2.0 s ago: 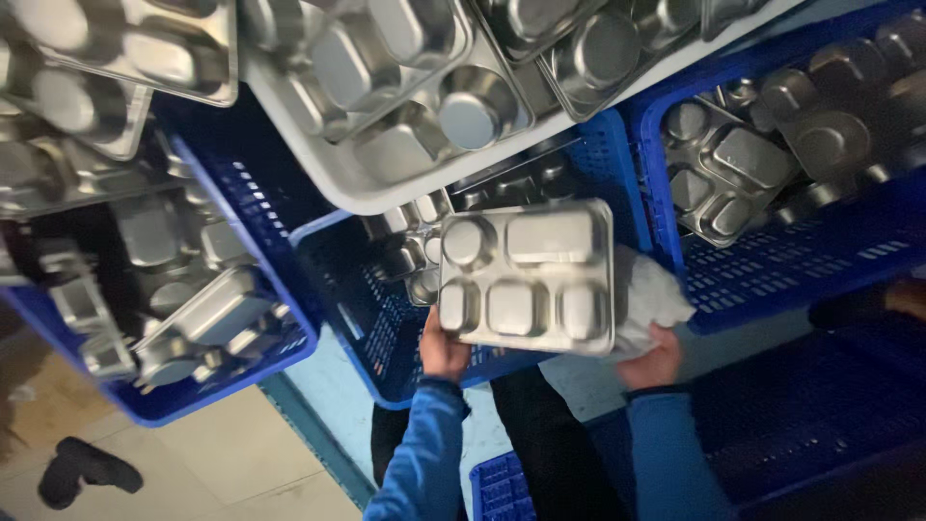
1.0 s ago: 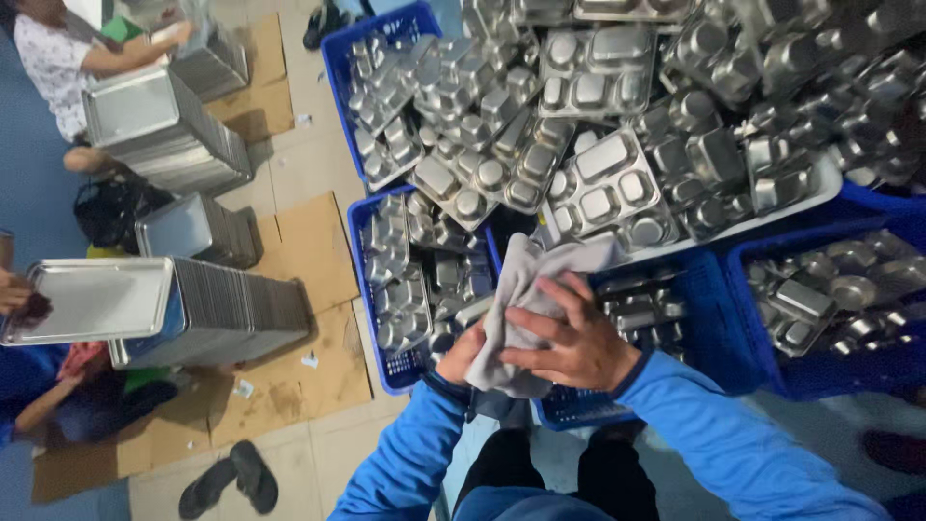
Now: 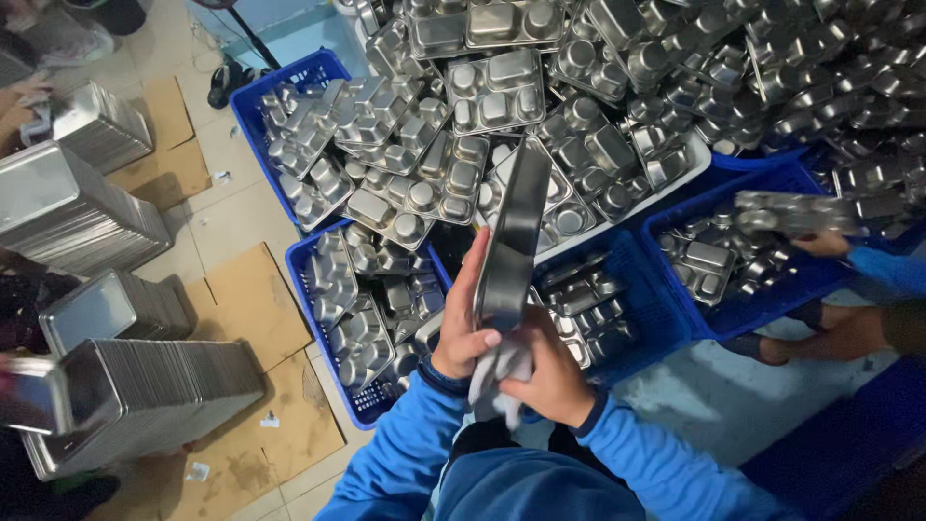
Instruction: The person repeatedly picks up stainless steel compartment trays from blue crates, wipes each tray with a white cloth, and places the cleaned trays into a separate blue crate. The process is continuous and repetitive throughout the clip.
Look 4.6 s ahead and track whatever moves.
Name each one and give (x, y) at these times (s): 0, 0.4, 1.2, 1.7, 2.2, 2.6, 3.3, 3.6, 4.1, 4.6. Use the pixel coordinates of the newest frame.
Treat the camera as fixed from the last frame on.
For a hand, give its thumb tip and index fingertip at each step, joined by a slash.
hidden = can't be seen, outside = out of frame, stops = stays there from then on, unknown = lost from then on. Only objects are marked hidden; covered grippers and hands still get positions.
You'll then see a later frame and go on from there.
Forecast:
steel compartment tray: (509, 246) (529, 260) (521, 280) (546, 299) (535, 317) (532, 322) (586, 373) (569, 351) (550, 295) (561, 330)
white cloth: (502, 376) (603, 243) (660, 211) (636, 303) (616, 317) (625, 315) (638, 258) (672, 256) (587, 337) (663, 257)
left hand: (488, 334)/(484, 232) (475, 330)/(500, 280) (443, 345)/(476, 283) (473, 364)/(506, 292) (473, 338)/(511, 311) (471, 328)/(507, 301) (565, 449)/(597, 339) (506, 427)/(543, 346) (535, 366)/(543, 284) (512, 423)/(534, 335)
right hand: (502, 382)/(513, 318) (558, 338)/(548, 313) (588, 294)/(634, 229) (608, 284)/(628, 238) (606, 309)/(615, 277) (645, 333)/(638, 304) (639, 263)/(629, 242) (696, 231)/(682, 230) (619, 314)/(587, 289) (669, 254)/(642, 231)

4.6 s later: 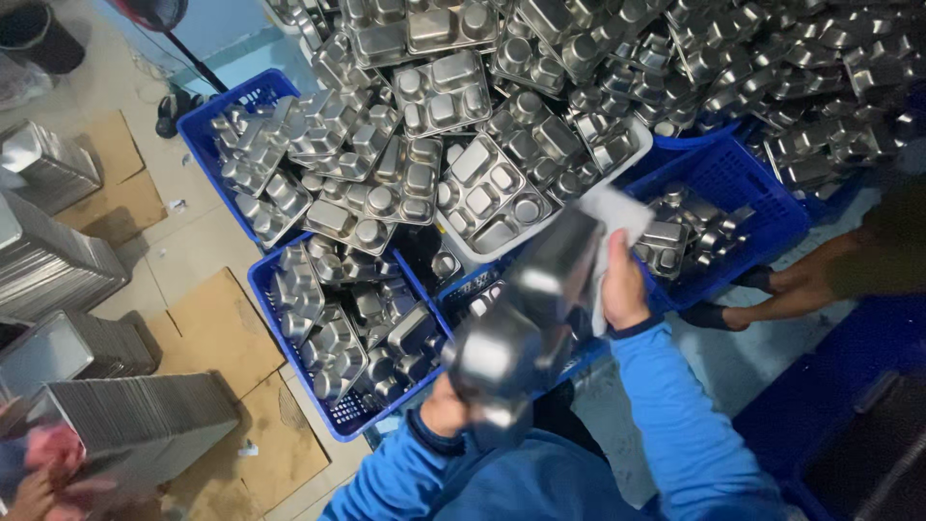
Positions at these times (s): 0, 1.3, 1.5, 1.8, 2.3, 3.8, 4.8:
steel compartment tray: (524, 318) (517, 277) (532, 255) (505, 278) (548, 286) (557, 308) (589, 276)
white cloth: (613, 239) (605, 308) (611, 312) (587, 350) (542, 334) (570, 319) (631, 276)
left hand: (483, 414)/(497, 326) (499, 363)/(501, 311) (468, 326)/(442, 279) (450, 300)/(445, 275) (484, 315)/(491, 277) (513, 354)/(530, 277) (513, 356)/(513, 268)
right hand: (617, 234)/(593, 216) (580, 312)/(586, 285) (586, 312)/(598, 288) (572, 340)/(593, 303) (516, 379)/(496, 315) (568, 310)/(561, 290) (622, 288)/(629, 259)

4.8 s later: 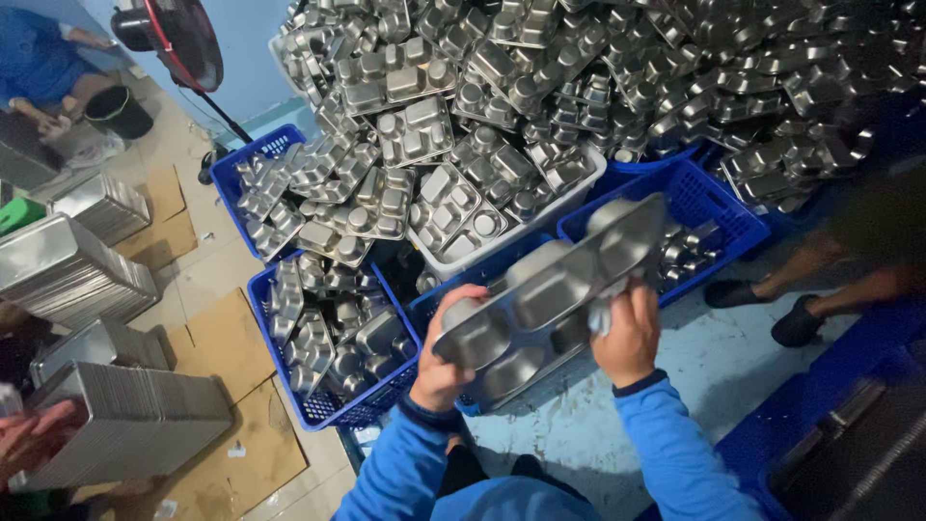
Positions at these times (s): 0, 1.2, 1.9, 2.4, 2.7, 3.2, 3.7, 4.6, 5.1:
steel compartment tray: (550, 301) (554, 289) (690, 456) outside outside outside stops
white cloth: (605, 307) (743, 379) outside outside outside outside outside (554, 394) (559, 347)
left hand: (470, 371)/(481, 289) (424, 289)/(459, 252) (608, 456)/(605, 457) outside outside outside (674, 489)/(685, 474) (532, 378)/(535, 364) (541, 339)/(522, 323)
right hand: (596, 318)/(602, 289) (804, 351)/(775, 356) outside/(660, 513) outside outside outside outside/(731, 480) (583, 384)/(579, 381) (588, 335)/(594, 331)

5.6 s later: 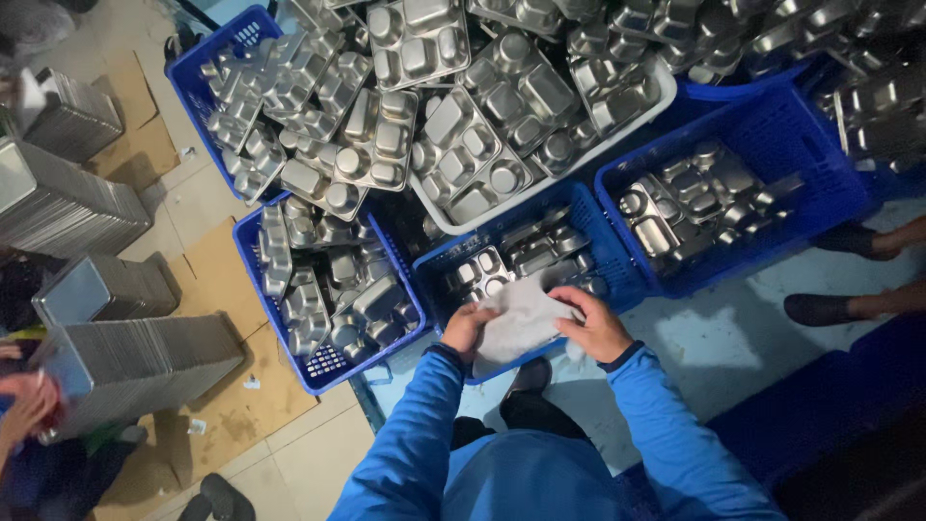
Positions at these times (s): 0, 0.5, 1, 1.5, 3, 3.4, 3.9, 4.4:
white cloth: (521, 321) (510, 317) (477, 303) (510, 289) (549, 305) (552, 344) (528, 330) (508, 314)
left hand: (497, 309)/(505, 302) (490, 334)/(506, 317) (420, 317)/(447, 300) (432, 292)/(439, 263) (418, 256)/(424, 252) (478, 327)/(502, 335) (513, 311)/(533, 299) (491, 303)/(501, 268)
right hand: (555, 330)/(548, 304) (540, 288)/(539, 247) (539, 289)/(518, 254) (594, 271)/(607, 241) (684, 288)/(679, 280) (642, 295)/(611, 292) (563, 318)/(549, 307) (546, 349)/(554, 334)

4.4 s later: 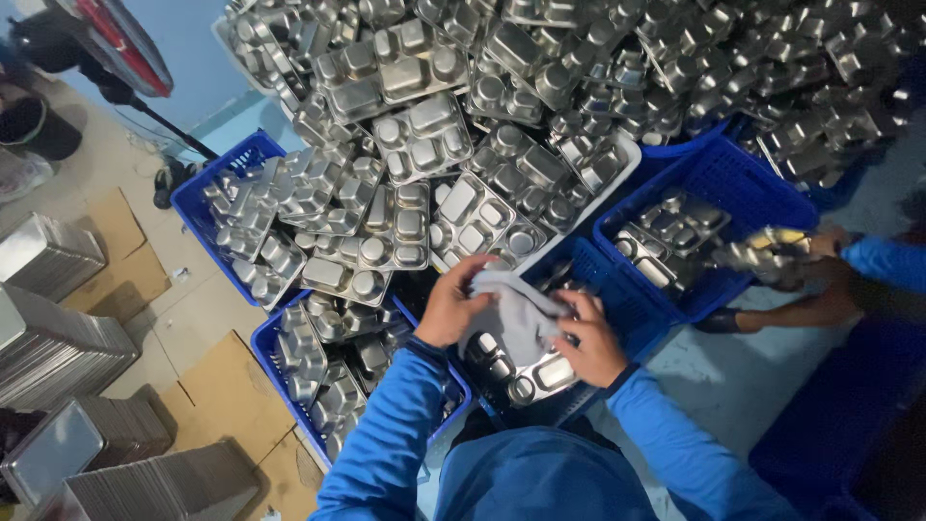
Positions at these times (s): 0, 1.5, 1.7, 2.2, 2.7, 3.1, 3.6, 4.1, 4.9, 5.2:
white cloth: (509, 311) (540, 291) (556, 287) (583, 258) (549, 304) (579, 350) (647, 504) outside outside (641, 449)
steel compartment tray: hidden (513, 191) (515, 206) (511, 270) (540, 391) (543, 470) outside (611, 466) (585, 432) (551, 447)
left hand: (492, 301)/(495, 268) (470, 191)/(480, 191) (480, 218)/(482, 220) (490, 326)/(486, 321) (439, 375)/(460, 347) (534, 446)/(546, 386) (584, 448)/(611, 413) outside/(678, 500) outside/(566, 403) outside/(525, 424)
right hand: (551, 339)/(555, 323) (550, 312)/(547, 303) (563, 298)/(559, 299) (584, 251)/(572, 253) (555, 314)/(547, 301) (601, 345)/(589, 327) outside (685, 491)/(615, 435) outside/(598, 476) outside/(643, 516)

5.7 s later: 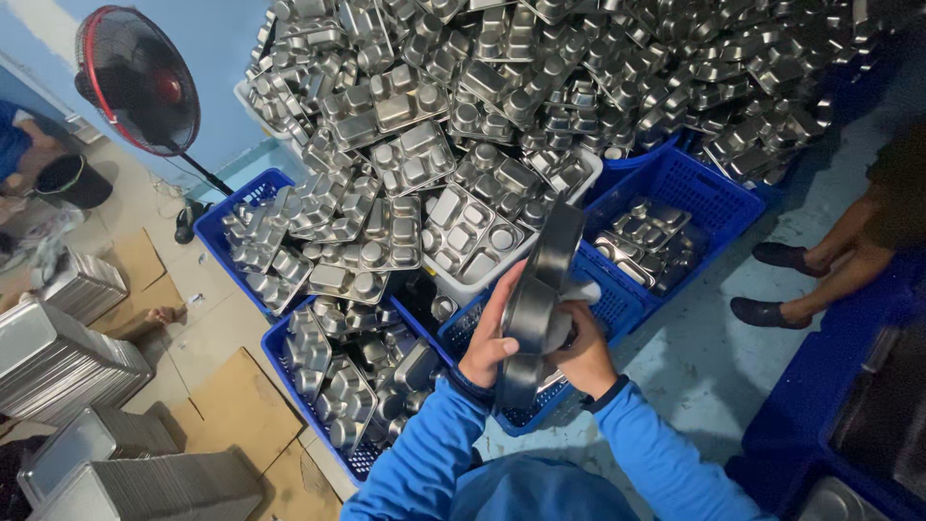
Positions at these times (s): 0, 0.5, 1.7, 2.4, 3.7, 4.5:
white cloth: (567, 314) (630, 294) (613, 249) (610, 353) (552, 295) (622, 264)
steel compartment tray: (538, 304) (500, 304) (570, 359) (517, 310) (569, 330) (539, 343)
left hand: (511, 345)/(526, 261) (402, 323)/(438, 282) (529, 450)/(558, 341) (442, 384)/(462, 299) (531, 317)/(522, 280) (498, 337)/(510, 286)
right hand: (536, 347)/(552, 305) (591, 342)/(626, 291) (631, 256)/(621, 235) (631, 310)/(614, 295) (556, 356)/(560, 312) (561, 336)/(579, 291)

